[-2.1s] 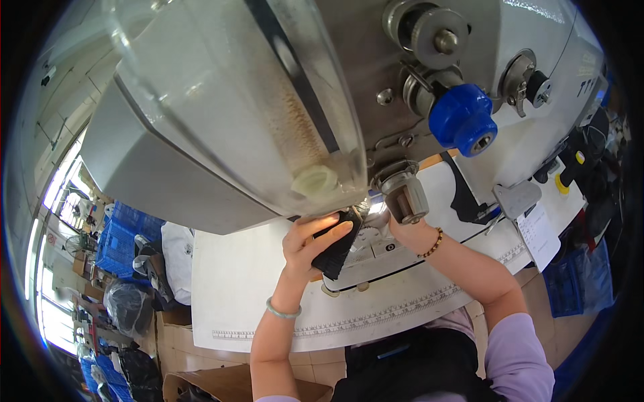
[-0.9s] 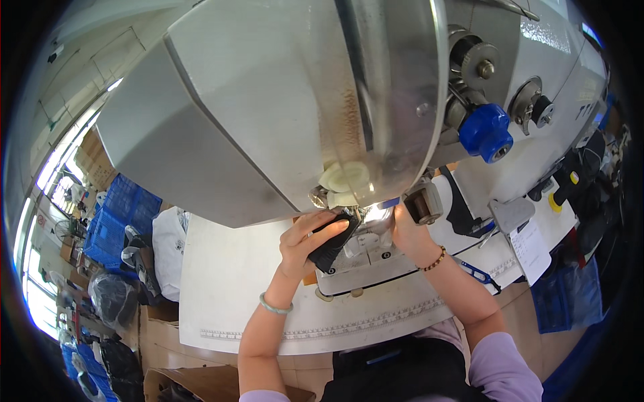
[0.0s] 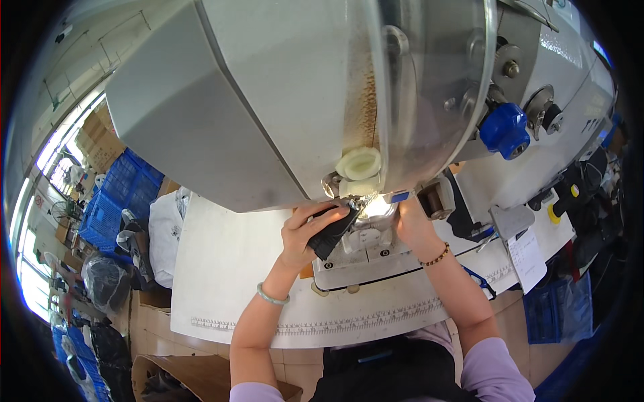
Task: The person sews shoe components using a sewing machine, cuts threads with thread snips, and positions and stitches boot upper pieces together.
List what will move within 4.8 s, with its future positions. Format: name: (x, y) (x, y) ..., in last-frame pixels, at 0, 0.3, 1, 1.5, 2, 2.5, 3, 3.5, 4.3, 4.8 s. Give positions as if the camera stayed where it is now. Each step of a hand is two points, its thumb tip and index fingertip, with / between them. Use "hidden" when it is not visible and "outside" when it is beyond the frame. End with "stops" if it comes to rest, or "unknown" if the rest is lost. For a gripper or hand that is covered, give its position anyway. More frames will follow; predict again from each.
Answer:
black and brown boot upper: (331, 232) (329, 234) (334, 224) (335, 225) (341, 225) (333, 226) (335, 235) (335, 236) (329, 228) (259, 247)
blue thread snips: (478, 279) (464, 271) (430, 250) (394, 224) (403, 241) (481, 268) stops
left hand: (343, 227)/(343, 210) (338, 229)/(339, 213) (345, 220)/(338, 215) (341, 216)/(339, 216) (344, 242)/(340, 211) (335, 227)/(335, 211) (335, 226)/(342, 214) (338, 223)/(343, 211) (323, 218)/(335, 204) (313, 250)/(335, 219)
right hand: (392, 179)/(385, 186) (432, 228)/(432, 223) (433, 259)/(436, 241) (388, 231)/(399, 214) (399, 256)/(412, 235) (435, 233)/(437, 211) (385, 188)/(382, 178) (387, 181)/(384, 172) (384, 178)/(384, 172) (399, 223)/(391, 215)

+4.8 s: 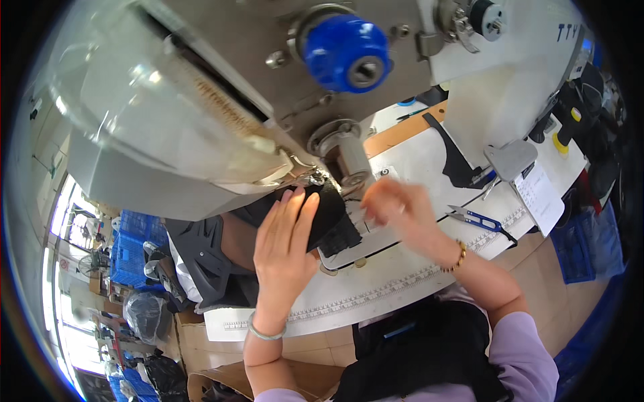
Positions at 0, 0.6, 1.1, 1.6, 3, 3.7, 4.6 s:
black and brown boot upper: (247, 241) (254, 230) (250, 239) (250, 240) (247, 239) (279, 253) (308, 300)
left hand: (301, 233)/(311, 198) (293, 239)/(320, 208) (295, 236)/(326, 206) (301, 236)/(330, 206) (297, 228)/(321, 198) (292, 234)/(312, 191) (317, 236)/(305, 201)
right hand: (382, 187)/(373, 180) (341, 219)/(331, 219) (340, 210)/(340, 222) (344, 213)/(346, 224) (338, 204)/(342, 216) (337, 226)/(338, 229) (354, 225)/(337, 235)

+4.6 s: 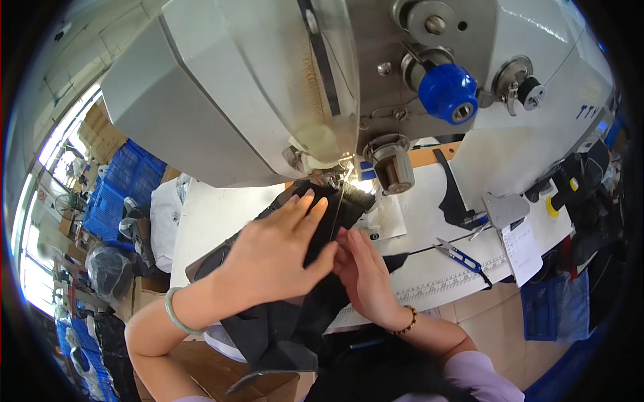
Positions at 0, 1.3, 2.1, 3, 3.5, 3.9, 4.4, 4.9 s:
black and brown boot upper: (292, 296) (296, 289) (302, 297) (308, 288) (305, 276) (299, 274) (295, 267) (296, 264)
left hand: (315, 237)/(311, 201) (327, 230)/(304, 183) (328, 224)/(293, 183) (327, 215)/(290, 188) (326, 198)/(305, 186) (323, 222)/(307, 182) (321, 207)/(316, 183) (320, 195)/(314, 190)
right hand: (350, 235)/(331, 240) (348, 243)/(346, 238) (353, 247)/(355, 257) (356, 242)/(360, 250) (351, 223)/(355, 236) (345, 217)/(348, 228) (345, 207)/(349, 214) (358, 216)/(362, 217)

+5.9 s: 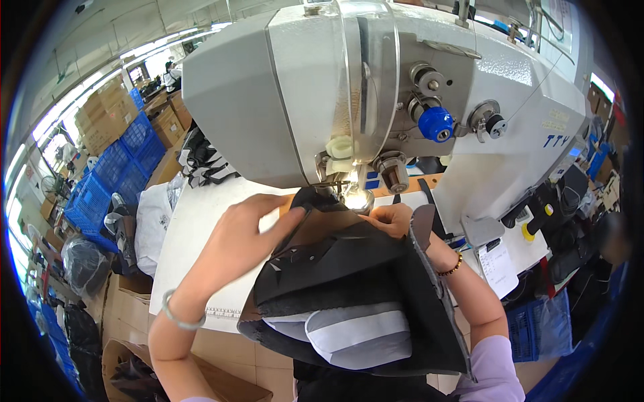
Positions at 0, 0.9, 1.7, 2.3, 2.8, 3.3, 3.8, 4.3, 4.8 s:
black and brown boot upper: (342, 276) (357, 268) (342, 274) (379, 291) (382, 280) (369, 274) stops
left hand: (310, 229)/(294, 209) (386, 312)/(378, 250) (338, 299)/(352, 258) (359, 297)/(364, 257) (358, 305)/(361, 254) (341, 300)/(343, 249) (333, 296)/(337, 248) (332, 290)/(337, 244) (334, 298)/(336, 246)
right hand: (361, 222)/(373, 230) (366, 208)/(381, 203) (393, 209)/(388, 206) (527, 285)/(446, 291) (525, 247)/(475, 292) (517, 275)/(461, 309) (511, 276)/(456, 307) (514, 265)/(457, 300) (509, 284)/(455, 313)

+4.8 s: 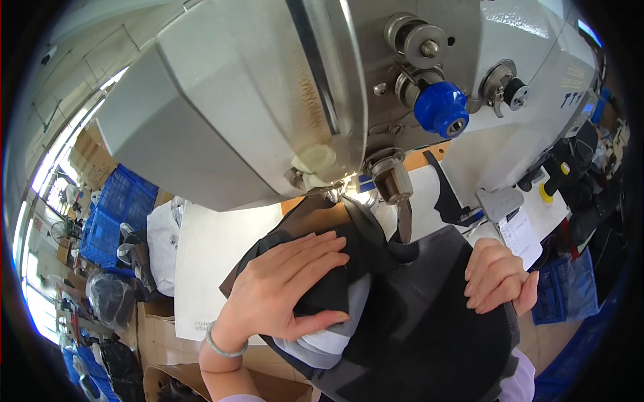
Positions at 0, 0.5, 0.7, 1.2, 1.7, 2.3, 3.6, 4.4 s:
black and brown boot upper: (372, 291) (325, 327) (286, 305) (145, 310) (129, 284) (149, 277) (199, 299) (160, 329)
left hand: (343, 315)/(337, 259) (258, 307)/(271, 291) (223, 303)/(224, 288) (201, 359)/(194, 349) (140, 387)/(121, 369) (138, 335)/(149, 320) (242, 354)/(239, 350) (208, 362)/(199, 370)
right hand: (535, 284)/(476, 314) (402, 362)/(396, 362) (267, 399)/(272, 392) (143, 289)/(152, 277) (114, 191)/(107, 204) (177, 215)/(192, 252) (250, 258)/(227, 251) (241, 364)/(237, 355)

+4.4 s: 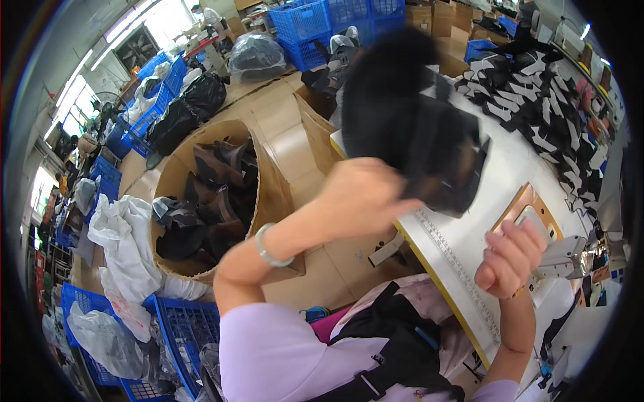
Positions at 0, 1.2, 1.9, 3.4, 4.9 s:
black and brown boot upper with grey lining: (334, 62) (343, 54) (346, 61) (341, 73) (471, 130)
left hand: (408, 202)/(382, 193) (346, 83)/(345, 73) (345, 84)/(340, 72) (335, 92)/(327, 86) (415, 143)/(439, 130)
right hand: (484, 257)/(484, 246) (399, 161)/(402, 146) (398, 163)/(400, 149) stops

